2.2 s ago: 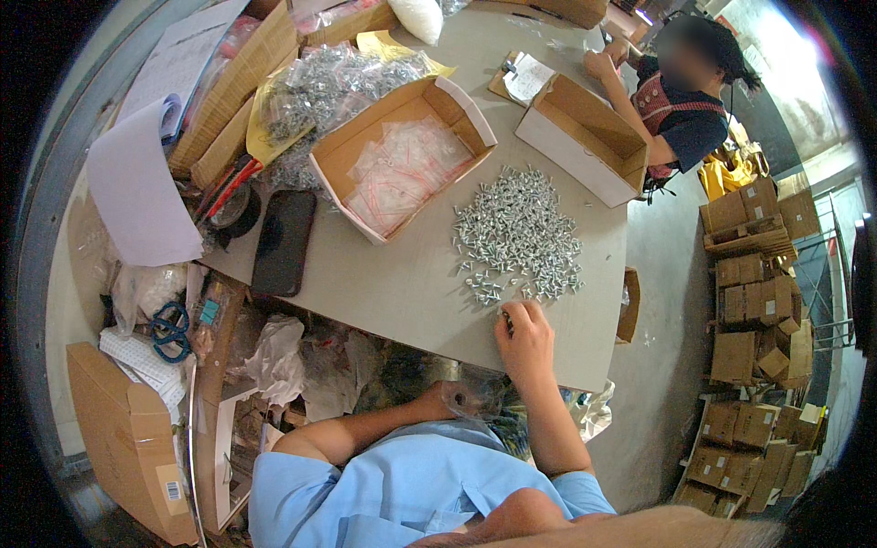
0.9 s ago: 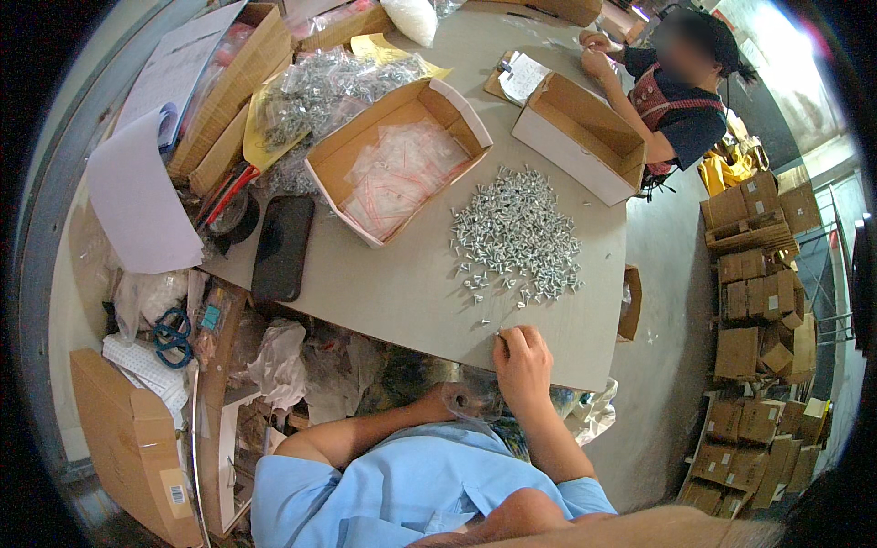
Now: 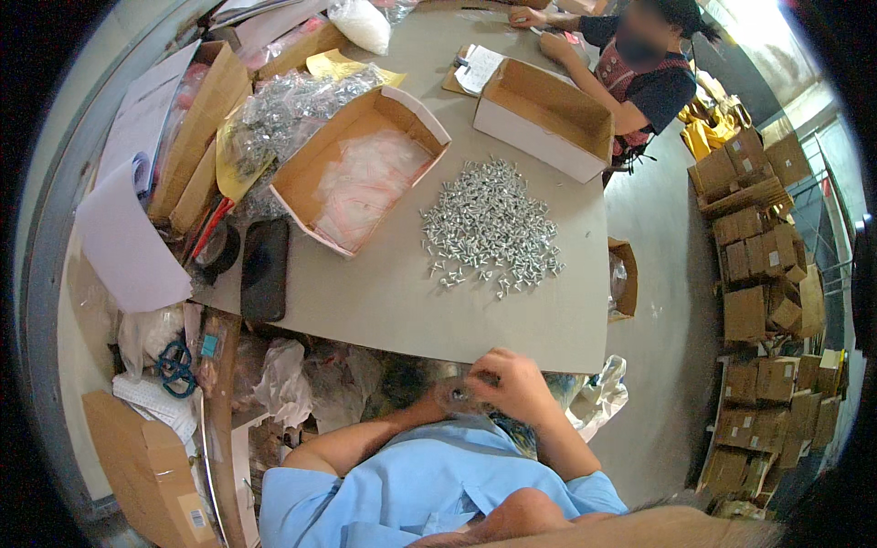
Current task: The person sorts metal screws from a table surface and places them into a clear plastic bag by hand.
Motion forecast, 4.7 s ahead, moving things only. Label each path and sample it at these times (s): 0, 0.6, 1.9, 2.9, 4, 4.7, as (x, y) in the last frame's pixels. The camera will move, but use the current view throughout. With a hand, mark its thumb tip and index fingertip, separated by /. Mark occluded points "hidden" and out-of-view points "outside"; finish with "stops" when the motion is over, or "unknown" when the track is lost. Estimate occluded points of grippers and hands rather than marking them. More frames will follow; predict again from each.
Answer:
small clear zip bag: (454, 403) (449, 402) (468, 387) hidden hidden hidden
left hand: (476, 407)/(479, 393) (468, 413)/(467, 395) (472, 365)/(470, 358) outside/(397, 517) (385, 181)/(396, 176) (367, 180)/(368, 176)
right hand: (476, 375)/(480, 368) (515, 320)/(521, 319) (483, 371)/(488, 363) (501, 349)/(507, 347) (511, 346)/(517, 343) (512, 348)/(517, 345)

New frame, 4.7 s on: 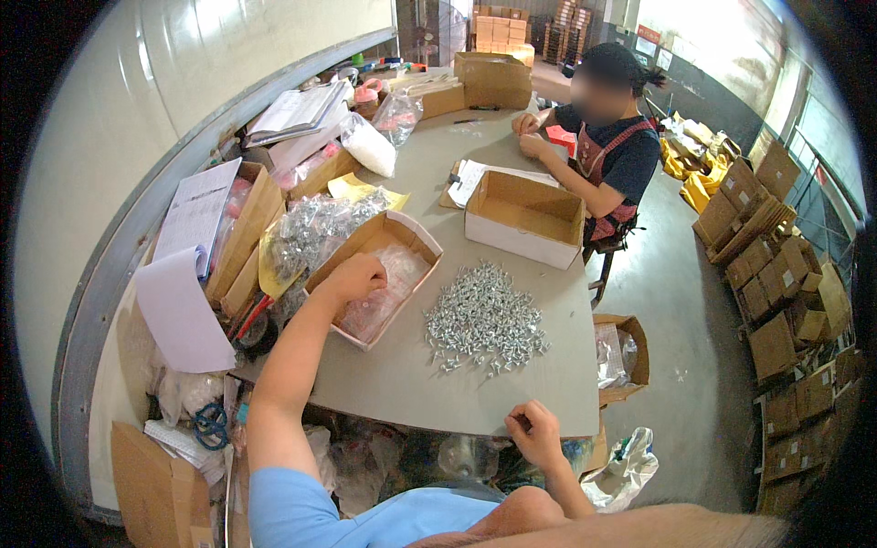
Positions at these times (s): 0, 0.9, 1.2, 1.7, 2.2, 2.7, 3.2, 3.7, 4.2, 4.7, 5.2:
small clear zip bag: (380, 285) (358, 322) (390, 381) (403, 438) (420, 451) (420, 468) (444, 475) hidden hidden hidden hidden
clear plastic funnel: (462, 455) (462, 455) (462, 455) (462, 455) (462, 455) (462, 455) (470, 461) (476, 459) stops
left hand: (379, 288)/(381, 284) (361, 327)/(363, 317) (393, 379)/(398, 375) (405, 435)/(407, 433) (422, 456)/(416, 449) (428, 482)/(422, 468) (446, 492)/(443, 476) (476, 491)/(480, 474) (481, 497)/(477, 479) (485, 495)/(484, 482) (484, 494)/(488, 479)
right hand: (508, 420)/(513, 417) (518, 393)/(519, 386) (504, 367)/(502, 361) (523, 351)/(523, 331) (529, 322)/(528, 317) (495, 344)/(493, 342) (498, 343)/(497, 341) (609, 322)/(613, 320) (498, 354)/(502, 348) (489, 351)/(488, 348) (484, 341)/(484, 339)

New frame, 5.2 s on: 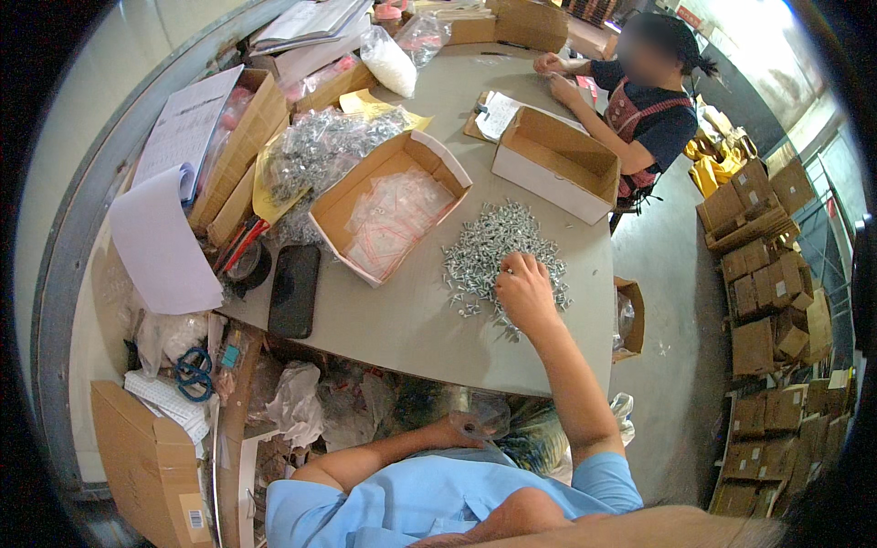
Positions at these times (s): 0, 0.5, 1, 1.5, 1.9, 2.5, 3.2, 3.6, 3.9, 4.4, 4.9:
right hand: (503, 287)/(503, 285) (505, 289)/(507, 285) (518, 298)/(521, 287) (506, 289)/(505, 282) (538, 291)/(537, 286) (489, 343)/(517, 298) (514, 374)/(538, 330) (521, 374)/(528, 341) (520, 364)/(525, 345) (501, 408)/(498, 395) (487, 401)/(487, 393)

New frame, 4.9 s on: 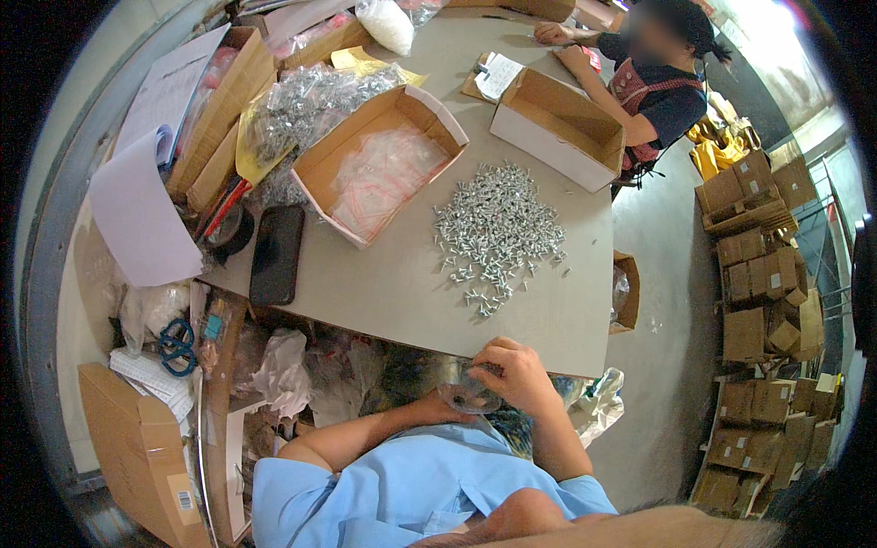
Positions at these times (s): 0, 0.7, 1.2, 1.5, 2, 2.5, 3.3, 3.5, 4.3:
small bunch of silver screws: hidden hidden hidden (476, 298) (476, 298) (476, 298) (476, 298) (479, 298) (489, 364)
right hand: (479, 372)/(479, 364) (500, 328)/(504, 318) (496, 345)/(499, 331) (493, 316)/(508, 293) (499, 312)/(507, 296) (506, 322)/(508, 311) (487, 336)/(489, 321) (482, 311)/(486, 287) (490, 367)/(489, 360)

